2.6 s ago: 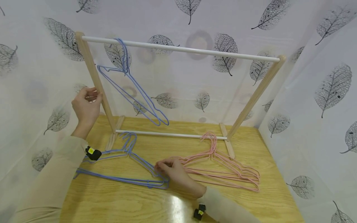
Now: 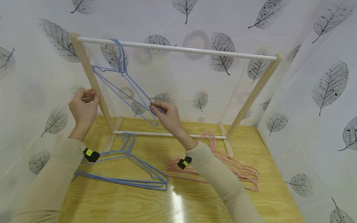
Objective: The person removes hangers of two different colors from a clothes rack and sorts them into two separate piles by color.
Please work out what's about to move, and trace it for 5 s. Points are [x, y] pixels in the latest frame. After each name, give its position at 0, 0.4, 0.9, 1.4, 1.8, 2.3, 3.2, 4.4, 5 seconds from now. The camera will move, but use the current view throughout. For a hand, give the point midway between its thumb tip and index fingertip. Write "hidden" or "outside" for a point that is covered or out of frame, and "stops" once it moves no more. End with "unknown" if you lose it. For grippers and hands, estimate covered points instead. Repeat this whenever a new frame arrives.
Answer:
blue wire hanger: [129, 89] [135, 88] [140, 88] [150, 90] [160, 90] [168, 108] [173, 126] [130, 164] [124, 169]
right hand: [151, 106] [155, 104] [163, 104] [175, 107] [186, 109] [196, 124] [197, 140] [158, 169] [151, 174]

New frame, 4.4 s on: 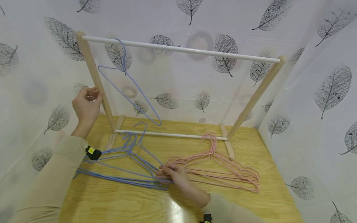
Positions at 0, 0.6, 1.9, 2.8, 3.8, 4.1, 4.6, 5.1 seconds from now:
blue wire hanger: [132, 162] [126, 167] [126, 172] stops
blue wire hanger: [129, 91] [129, 91] [129, 91] [129, 91] [128, 91] [127, 89] [126, 87] [139, 80]
right hand: [160, 169] [153, 174] [170, 142] [166, 106] [147, 108] [146, 107] [154, 100] [167, 97]

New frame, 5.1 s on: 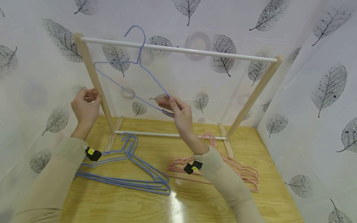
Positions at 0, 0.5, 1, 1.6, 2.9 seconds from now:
blue wire hanger: [137, 81] [148, 89] [157, 110] [154, 137] [126, 169]
right hand: [166, 97] [179, 106] [190, 123] [182, 144] [151, 169]

